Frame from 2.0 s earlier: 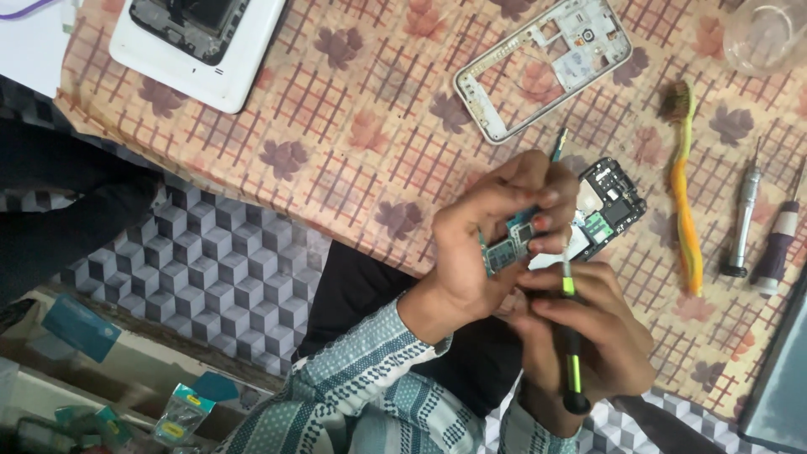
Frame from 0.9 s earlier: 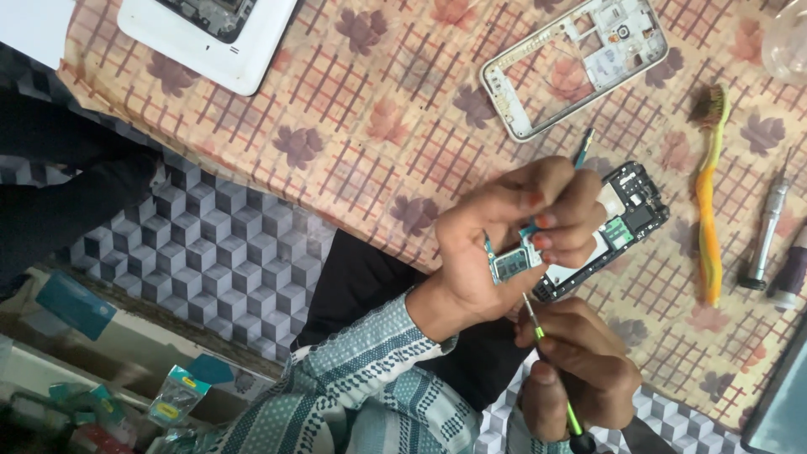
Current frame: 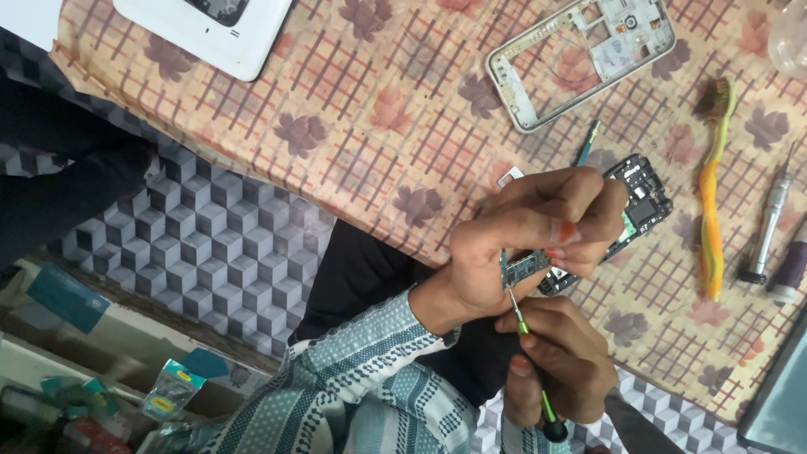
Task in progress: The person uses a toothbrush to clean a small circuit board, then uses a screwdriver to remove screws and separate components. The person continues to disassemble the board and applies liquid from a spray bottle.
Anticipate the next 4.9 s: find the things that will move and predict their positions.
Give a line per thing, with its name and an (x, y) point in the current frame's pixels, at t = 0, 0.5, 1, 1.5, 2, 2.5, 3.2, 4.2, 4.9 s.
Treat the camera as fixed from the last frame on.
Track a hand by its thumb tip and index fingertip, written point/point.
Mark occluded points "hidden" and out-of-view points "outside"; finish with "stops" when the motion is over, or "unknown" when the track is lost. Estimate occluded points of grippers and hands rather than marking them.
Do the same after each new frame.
black and green screwdriver: (535, 366) (521, 329) (571, 326) (563, 322) (595, 324) (569, 314) (563, 324) (563, 368) (572, 375)
small blue circuit board: (526, 264) (528, 255) (525, 256) (532, 265) (533, 259) (531, 253) (517, 254) (516, 265) (522, 282)
left hand: (557, 226)/(530, 231) (548, 194)/(526, 217) (544, 190)/(524, 219) (545, 242)/(528, 225) (548, 224)/(535, 213) (557, 162)/(542, 212) (523, 141)/(506, 212) (544, 208)/(511, 230) (559, 242)/(512, 251)
right hand: (516, 354)/(542, 337) (494, 319)/(518, 309) (512, 288)/(547, 270) (535, 281)/(552, 281) (573, 312)/(578, 284) (488, 293)/(538, 265) (494, 293)/(543, 278) (546, 348)/(558, 325) (552, 350)/(552, 335)

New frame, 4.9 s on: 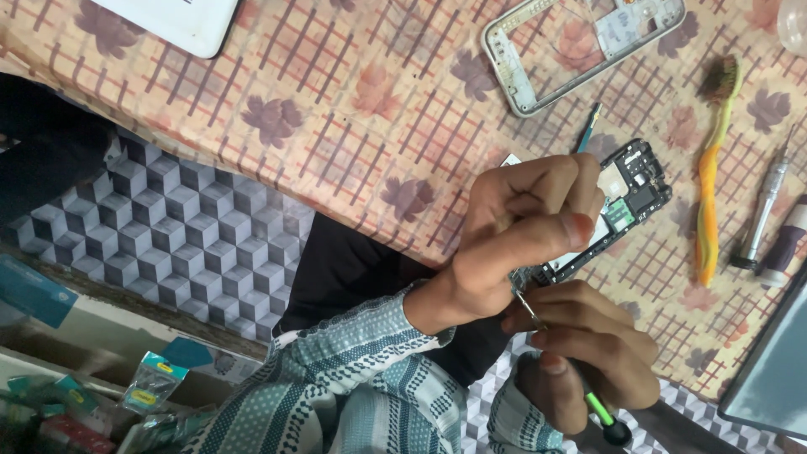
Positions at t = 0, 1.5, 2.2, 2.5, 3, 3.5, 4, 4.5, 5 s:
black and green screwdriver: (571, 372) (592, 336) (564, 352) (614, 336) (672, 330) (664, 318) (674, 326) (635, 356) (687, 340)
small blue circuit board: (523, 276) (535, 229) (525, 220) (546, 242) (589, 227) (565, 235) (579, 239) (568, 280) (578, 251)
left hand: (566, 234)/(511, 241) (536, 254)/(525, 222) (527, 236)/(492, 229) (541, 259)/(505, 245) (618, 252)/(614, 192) (593, 245)/(595, 212) (610, 257)/(614, 201) (615, 273)/(598, 260) (591, 262)/(574, 225)
right hand: (552, 346)/(551, 329) (548, 288)/(570, 291) (524, 283)/(546, 317) (549, 294)/(580, 297) (607, 299)/(632, 310) (598, 275)/(632, 300) (607, 270)/(643, 297) (601, 278)/(637, 310) (652, 273)/(673, 312)

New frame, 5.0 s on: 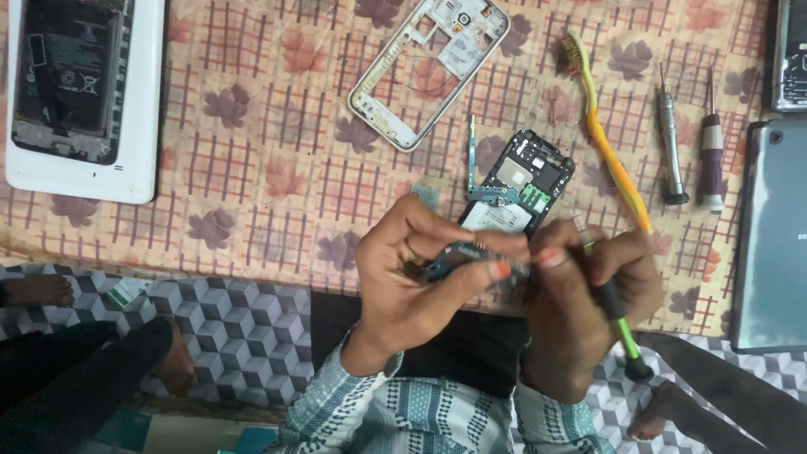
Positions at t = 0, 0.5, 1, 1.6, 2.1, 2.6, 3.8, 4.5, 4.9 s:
black and green screwdriver: (609, 300) (651, 310) (623, 306) (608, 324) (595, 332) (596, 340) (600, 321) (559, 342) (630, 313)
small blue circuit board: (469, 257) (467, 256) (480, 255) (478, 269) (470, 257) (473, 258) (482, 269) (466, 262) (358, 198)
left hand: (483, 263)/(458, 236) (489, 248)/(452, 227) (502, 254)/(468, 232) (501, 279)/(482, 244) (496, 255)/(462, 229) (496, 258)/(462, 232) (505, 273)/(477, 249) (483, 259)/(466, 210) (348, 176)/(337, 133)
right hand: (557, 249)/(593, 277) (599, 231)/(628, 252) (555, 274)/(580, 283) (539, 297)/(570, 304) (597, 336)/(565, 287) (569, 319)/(555, 299) (544, 308)/(572, 286) (494, 303)/(517, 287) (628, 300)/(602, 254)

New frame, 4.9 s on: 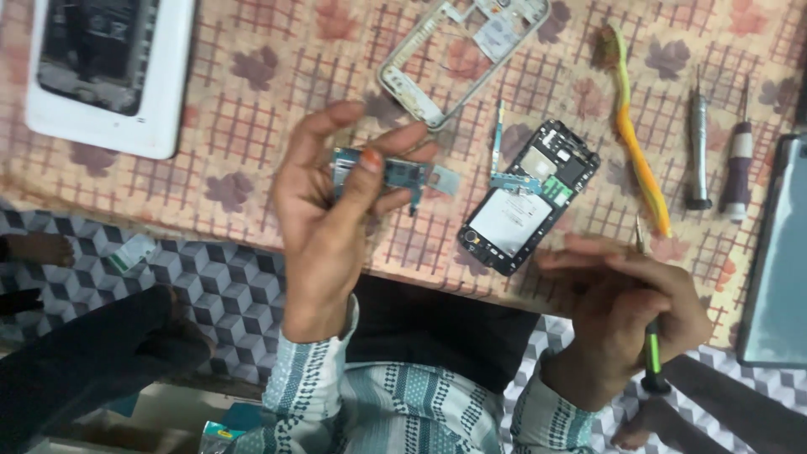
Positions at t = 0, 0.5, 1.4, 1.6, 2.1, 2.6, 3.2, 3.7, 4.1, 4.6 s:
black and green screwdriver: (648, 309) (588, 288) (620, 262) (625, 270) (617, 273) (626, 272) (618, 272) (619, 271) (600, 268) (590, 274)
small blue circuit board: (383, 172) (402, 166) (451, 188) (485, 199) (501, 207) (502, 207) (501, 206) (497, 209) stops
small metal shield plate: (443, 180) (443, 180) (538, 212) (544, 211) (541, 219) (540, 217) (566, 233) (561, 214) (556, 209) (516, 219)
left hand: (376, 147)/(367, 103) (392, 152)/(365, 165) (436, 189)/(425, 138) (463, 198)/(457, 151) (493, 218)/(489, 151) (489, 210)/(501, 167) (487, 211)/(496, 176) (483, 213)/(496, 170) (486, 215)/(499, 175) (489, 217)/(505, 177)
right hand: (649, 295)/(622, 249) (530, 238)/(550, 226) (550, 213)/(578, 221) (567, 216)/(586, 216) (547, 228)/(582, 216) (556, 227)/(590, 222) (550, 238)/(575, 222) (562, 226)/(576, 203) (558, 222)/(575, 189) (538, 223)/(551, 223)

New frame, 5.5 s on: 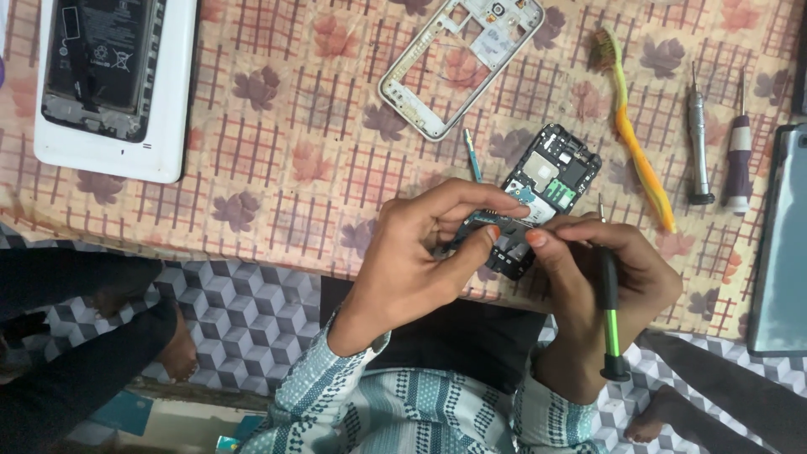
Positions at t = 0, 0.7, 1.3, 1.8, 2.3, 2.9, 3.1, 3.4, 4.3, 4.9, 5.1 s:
black and green screwdriver: (609, 290) (607, 290) (608, 290) (609, 289) (578, 300) (541, 315) (622, 328) (625, 312) (616, 307) (605, 306) (603, 310)
small blue circuit board: (492, 230) (492, 233) (497, 230) (499, 233) (496, 226) (490, 223) (493, 221) (495, 221) (508, 240) stops
small metal shield plate: (513, 237) (515, 233) (519, 236) (520, 237) (521, 230) (554, 243) (562, 247) (579, 253) (525, 244) stops
left hand: (490, 231)/(511, 200) (500, 239)/(504, 198) (495, 233)/(500, 193) (505, 238)/(511, 197) (492, 229)/(488, 160) (487, 228)/(483, 168) (488, 223)/(483, 172) (488, 220)/(486, 182) (507, 251)/(520, 213) (508, 252)/(515, 199) (504, 250)/(511, 192)
right hand: (540, 230)/(560, 233) (538, 229)/(560, 237) (534, 240)/(554, 231) (535, 239)/(560, 236) (515, 239)/(551, 239) (502, 246)/(523, 261) (548, 250)/(593, 259) (571, 253)/(602, 242) (546, 242)/(575, 262) (536, 243)/(571, 257) (536, 249)/(570, 260)

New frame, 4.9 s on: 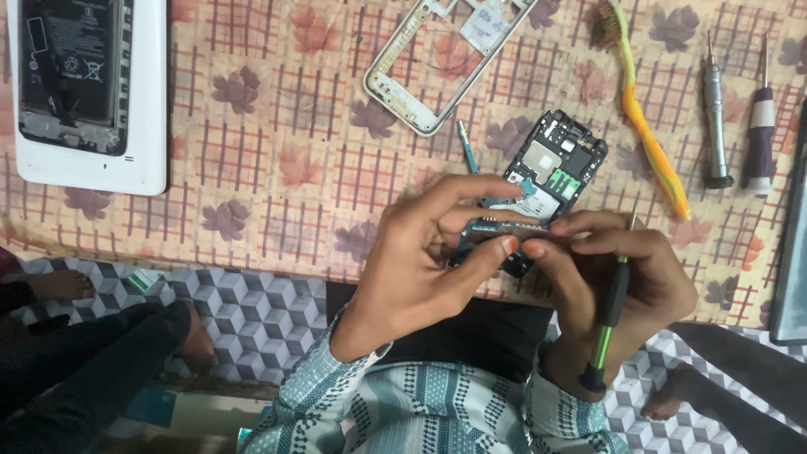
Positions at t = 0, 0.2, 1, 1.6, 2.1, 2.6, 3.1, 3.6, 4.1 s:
black and green screwdriver: (614, 300) (611, 305) (567, 318) (606, 305) (640, 302) (629, 296) (624, 323) (614, 335) (618, 319)
small blue circuit board: (501, 232) (499, 233) (488, 230) (492, 233) (498, 244) (497, 238) (507, 255) (504, 262) (500, 256)
small metal shield plate: (527, 233) (526, 234) (511, 233) (517, 235) (522, 248) (522, 238) hidden hidden hidden
left hand: (505, 246)/(512, 188) (501, 244)/(507, 180) (489, 235)/(492, 161) (493, 241)/(484, 159) (505, 252)/(490, 191) (497, 243)/(461, 207) (508, 256)/(477, 233) (494, 257)/(448, 251) (495, 254)/(445, 244)
right hand: (538, 232)/(577, 246) (538, 239)/(575, 251) (503, 239)/(543, 247) (538, 246)/(561, 242) (549, 244)/(584, 272) (541, 248)/(577, 259) (552, 259)/(588, 288) (557, 276)/(587, 290) (557, 253)/(583, 274)

